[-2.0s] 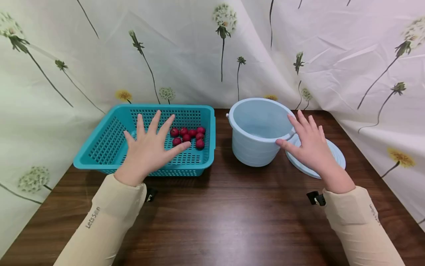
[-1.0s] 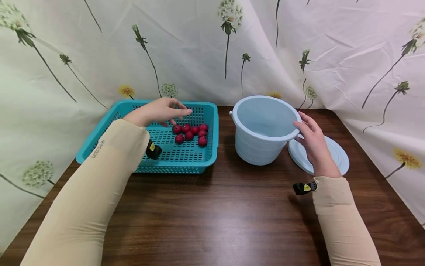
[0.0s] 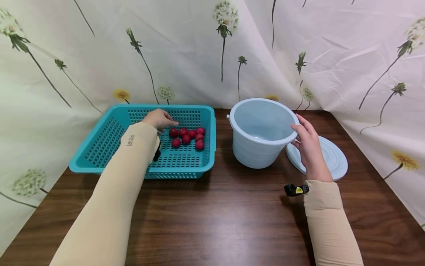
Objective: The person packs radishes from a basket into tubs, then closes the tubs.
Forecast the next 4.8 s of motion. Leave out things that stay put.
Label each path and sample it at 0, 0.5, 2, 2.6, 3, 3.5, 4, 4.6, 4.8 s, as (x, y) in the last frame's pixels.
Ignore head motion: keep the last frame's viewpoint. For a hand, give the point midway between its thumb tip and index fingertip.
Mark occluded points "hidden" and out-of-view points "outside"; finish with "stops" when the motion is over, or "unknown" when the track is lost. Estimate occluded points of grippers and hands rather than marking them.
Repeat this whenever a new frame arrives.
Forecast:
red radish: (174, 133) (174, 133) (179, 130) (193, 116) (209, 109) (233, 110) (254, 113) (262, 115) (262, 116)
left hand: (168, 124) (167, 130) (173, 126) (186, 113) (201, 106) (223, 105) (243, 109) (251, 112) (251, 113)

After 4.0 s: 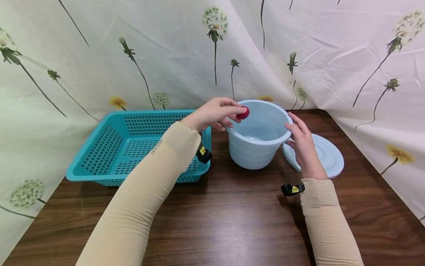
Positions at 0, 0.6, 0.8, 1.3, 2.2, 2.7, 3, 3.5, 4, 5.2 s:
red radish: (243, 113) (251, 115) (251, 116) (251, 116) (246, 134) stops
left hand: (235, 110) (243, 113) (244, 114) (243, 114) (243, 115) (238, 110) (214, 99) (177, 108) (163, 125) (167, 147)

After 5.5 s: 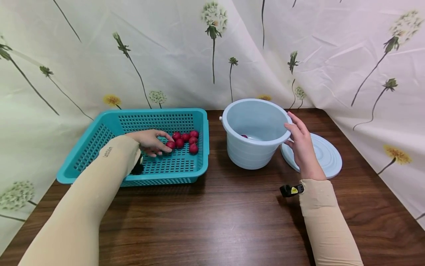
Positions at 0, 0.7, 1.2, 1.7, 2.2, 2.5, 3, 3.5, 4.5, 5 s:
red radish: (171, 145) (175, 120) (198, 109) (225, 96) (252, 108) (256, 110) (254, 116) (255, 114) hidden hidden
left hand: (164, 146) (170, 121) (191, 109) (218, 96) (246, 108) (249, 112) (248, 118) (248, 116) (232, 87) (203, 99)

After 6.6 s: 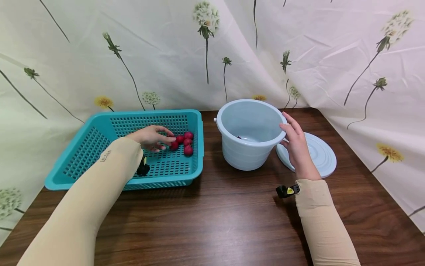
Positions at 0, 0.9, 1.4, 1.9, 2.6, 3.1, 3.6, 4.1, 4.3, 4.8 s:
red radish: (174, 146) (174, 146) (175, 146) (174, 148) (174, 147) (172, 137) (171, 126) (177, 114) (183, 111) (207, 107)
left hand: (166, 137) (166, 144) (167, 145) (167, 147) (168, 148) (166, 138) (165, 125) (171, 114) (178, 110) (200, 106)

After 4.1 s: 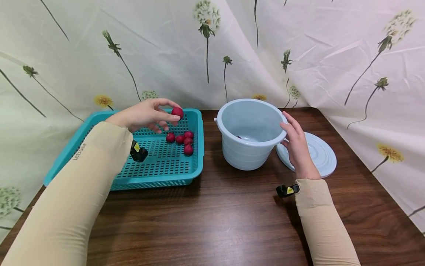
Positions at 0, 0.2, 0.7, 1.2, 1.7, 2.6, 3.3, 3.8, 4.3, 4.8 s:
red radish: (177, 113) (184, 110) (207, 106) (225, 104) (242, 106) (253, 113) (253, 114) (247, 126) (241, 138) (241, 138)
left hand: (171, 113) (178, 110) (201, 105) (219, 103) (236, 107) (248, 115) (247, 114) (246, 113) (240, 107) (211, 102)

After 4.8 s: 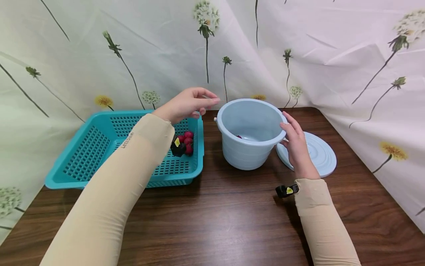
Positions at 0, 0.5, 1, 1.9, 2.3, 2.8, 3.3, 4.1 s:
red radish: (189, 149) (189, 149) (189, 149) (189, 149) (188, 151) (189, 149) (188, 148) (190, 136)
left hand: (209, 100) (191, 114) (185, 123) (182, 145) (181, 148) (182, 149) (182, 149) (183, 136)

